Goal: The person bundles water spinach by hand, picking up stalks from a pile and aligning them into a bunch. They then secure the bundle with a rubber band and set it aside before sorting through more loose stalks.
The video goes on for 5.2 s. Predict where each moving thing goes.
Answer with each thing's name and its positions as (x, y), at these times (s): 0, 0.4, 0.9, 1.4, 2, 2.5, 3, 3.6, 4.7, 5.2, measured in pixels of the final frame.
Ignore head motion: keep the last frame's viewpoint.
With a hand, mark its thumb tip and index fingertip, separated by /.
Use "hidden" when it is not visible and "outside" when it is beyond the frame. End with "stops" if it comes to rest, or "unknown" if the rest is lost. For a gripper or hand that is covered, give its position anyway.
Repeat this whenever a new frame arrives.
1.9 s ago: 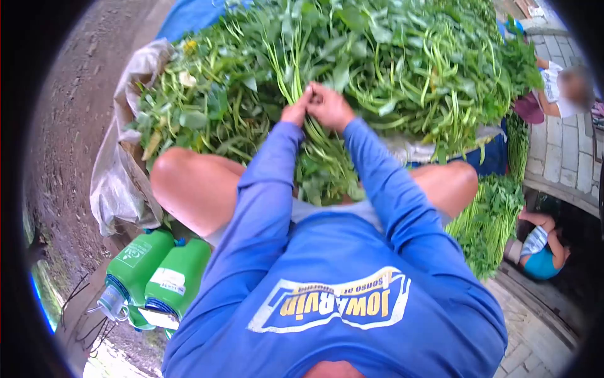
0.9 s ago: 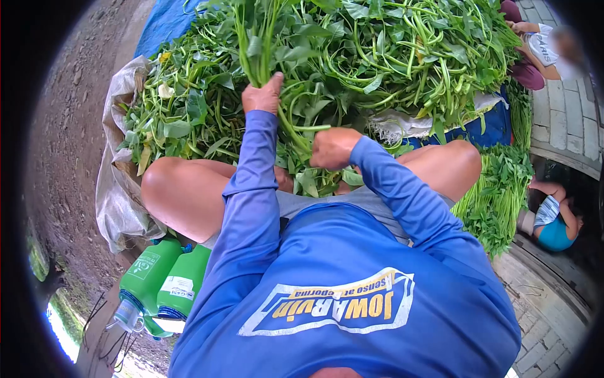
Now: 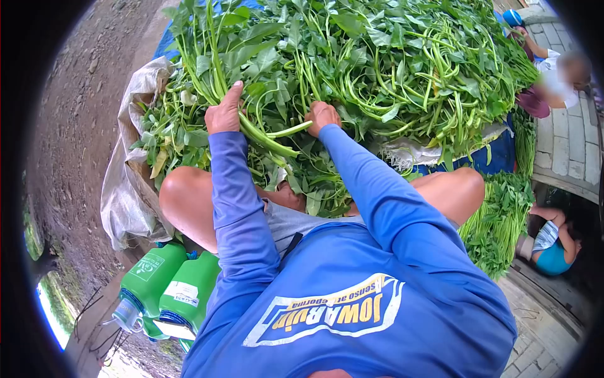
bunch of water spinach: (217, 76) (215, 80) (234, 70) (252, 62) (286, 71) (284, 84) (248, 78) (208, 73) (270, 67) (273, 92)
water spinach stalk: (310, 85) (309, 74) (356, 62) (380, 40) (301, 90) hidden hidden hidden hidden hidden
water spinach stalk: hidden hidden hidden hidden hidden hidden hidden (305, 66) (323, 27) hidden
left hand: (240, 81)/(240, 93) (237, 85)/(238, 101) (262, 87)/(260, 101) (276, 77)/(274, 90) (301, 86)/(310, 97) (304, 105)/(301, 111) (273, 86)/(272, 89) (231, 73)/(225, 78) (290, 83)/(283, 91) (294, 99)/(295, 102)
right hand: (310, 116)/(312, 115) (317, 91)/(312, 95) (412, 124)/(399, 106) (406, 109)/(406, 89) (336, 129)/(334, 118) (327, 149)/(329, 135) (343, 153)/(344, 152) (310, 85)/(310, 89) (327, 65)/(330, 51) (308, 101)/(303, 91)

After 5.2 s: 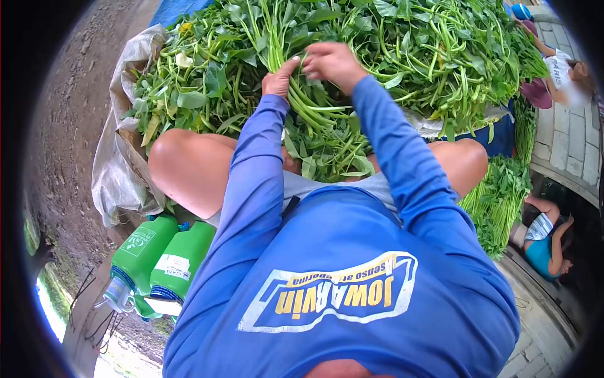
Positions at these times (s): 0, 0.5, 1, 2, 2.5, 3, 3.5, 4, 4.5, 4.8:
bunch of water spinach: (274, 52) (269, 36) (243, 26) (219, 25) (299, 27) (297, 48) (208, 29) (223, 30) (249, 33) (258, 32)
water spinach stalk: hidden hidden hidden (350, 7) (341, 17) hidden hidden hidden hidden hidden
left hand: (296, 58)/(296, 63) (294, 41)/(298, 41) (271, 29)/(263, 36) (247, 30)/(240, 35) (322, 39)/(318, 46) (317, 68)/(311, 73) (244, 39)/(239, 40) (252, 39)/(250, 42) (275, 44)/(274, 49) (284, 45)/(281, 50)
right hand: (311, 60)/(305, 51) (341, 113)/(334, 107) (330, 158)/(336, 156) (370, 49)/(362, 40) (355, 69)/(354, 58) (318, 100)/(316, 90) (334, 73)/(361, 39) (397, 36)/(393, 31) (414, 66)/(421, 58) (394, 71)/(401, 68)

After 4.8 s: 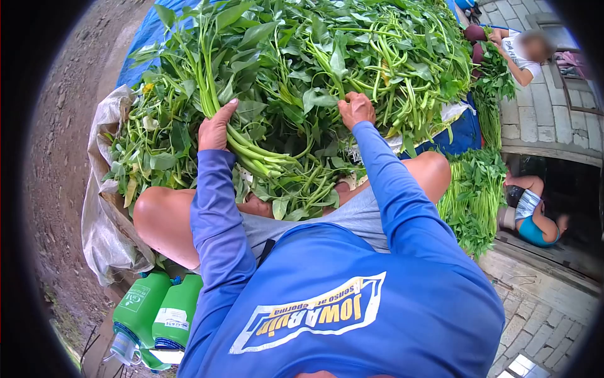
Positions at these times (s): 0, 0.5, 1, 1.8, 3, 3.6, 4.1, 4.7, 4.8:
bunch of water spinach: (209, 93) (216, 93) (219, 92) (238, 108) (240, 106) (217, 92) (189, 87) stops
water spinach stalk: (335, 80) (353, 77) (361, 67) (338, 38) hidden hidden hidden hidden hidden
left hand: (233, 102)/(232, 106) (238, 103)/(239, 106) (243, 104)/(243, 107) (257, 114)/(262, 121) (260, 119)/(259, 124) (242, 101)/(245, 100) (215, 93)/(214, 98) stops
right hand: (341, 101)/(348, 96) (367, 81)/(359, 80) (367, 87)/(369, 82) (370, 98)/(369, 77) (298, 131)/(298, 130) (306, 156)/(300, 155) (296, 206)/(299, 200) (318, 135)/(326, 133) (327, 117)/(327, 115)

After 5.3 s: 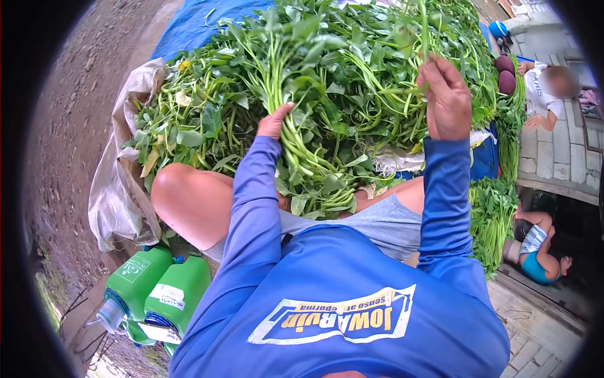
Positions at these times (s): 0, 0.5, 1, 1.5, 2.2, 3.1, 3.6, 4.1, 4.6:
bunch of water spinach: (275, 93) (281, 106) (283, 108) (258, 94) (225, 82) (258, 83) (275, 88) (283, 96) (290, 113)
water spinach stalk: (425, 33) (306, 112) (309, 119) hidden hidden hidden hidden hidden hidden
water spinach stalk: hidden hidden hidden hidden hidden (381, 99) (388, 84) (398, 60) (307, 108)
left hand: (292, 104)/(292, 111) (293, 115)/(300, 123) (295, 112)/(306, 119) (279, 105)/(273, 108) (251, 90)/(249, 92) (282, 98)/(279, 102) (297, 107)/(296, 112) (305, 108)/(305, 115) (304, 117)/(318, 127)
right hand: (430, 64)/(425, 53) (318, 122)/(315, 127) (315, 130)/(317, 138) (330, 171)/(334, 170) (377, 67)/(388, 63) (384, 121)/(389, 120) (392, 105)/(392, 102) (406, 91)/(409, 82) (317, 129)/(321, 130)

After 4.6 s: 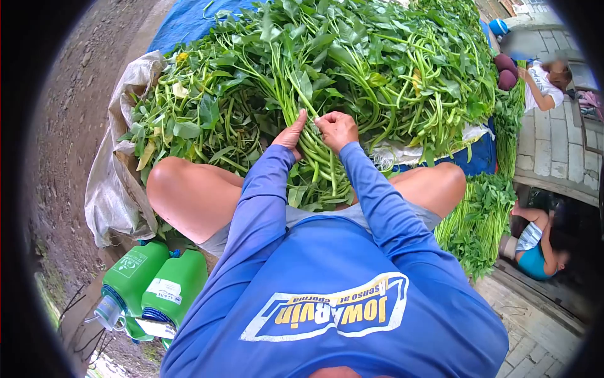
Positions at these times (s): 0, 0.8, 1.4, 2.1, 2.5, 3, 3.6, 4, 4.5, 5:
bunch of water spinach: (288, 104) (292, 81) (296, 85) (286, 86) (275, 95) (279, 102) (264, 95) (162, 71) (201, 78) (228, 75)
water spinach stalk: hidden (401, 29) (448, 38) (420, 67) (303, 100) hidden hidden hidden hidden hidden
water spinach stalk: hidden hidden hidden hidden hidden hidden hidden hidden (361, 84) (348, 92)
left hand: (302, 109)/(316, 119) (316, 99)/(310, 98) (317, 101)/(313, 107) (313, 106)/(305, 111) (299, 111)/(295, 111) (303, 125)/(298, 128) (285, 122)/(280, 118) (189, 82)/(194, 86) (222, 86)/(227, 89) (249, 84)/(249, 87)
right hand: (315, 120)/(319, 122) (398, 35)/(399, 39) (474, 70)/(468, 66) (435, 103)/(437, 96) (322, 137)/(319, 131) (310, 146)/(307, 145) (349, 67)/(344, 66) (327, 171)/(333, 167) (379, 107)/(379, 107) (362, 109)/(369, 114)

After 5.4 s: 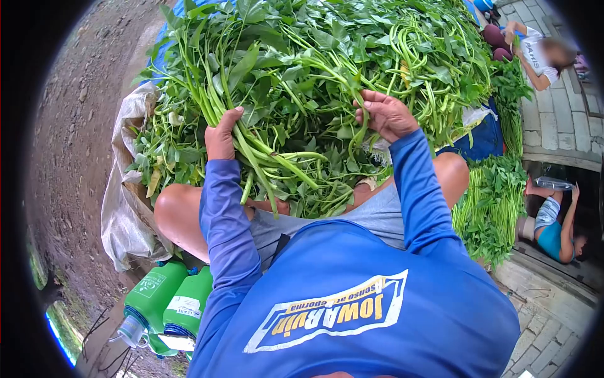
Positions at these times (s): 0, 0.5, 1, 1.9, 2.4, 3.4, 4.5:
bunch of water spinach: (214, 102) (232, 96) (269, 115) (271, 116) stops
water spinach stalk: (344, 83) (375, 88) (388, 97) (326, 33) (313, 34) hidden hidden
left hand: (237, 110)/(239, 114) (256, 106)/(257, 111) (287, 124)/(288, 129) (286, 122)/(285, 129) (295, 125)/(296, 131) (303, 136)/(298, 133) (298, 126)/(292, 130)
right hand: (369, 98)/(357, 93) (398, 104)/(391, 100) (417, 110)/(412, 111) (354, 58)/(348, 42) (334, 55)/(329, 45) (285, 102)/(285, 105) (319, 86)/(323, 72)

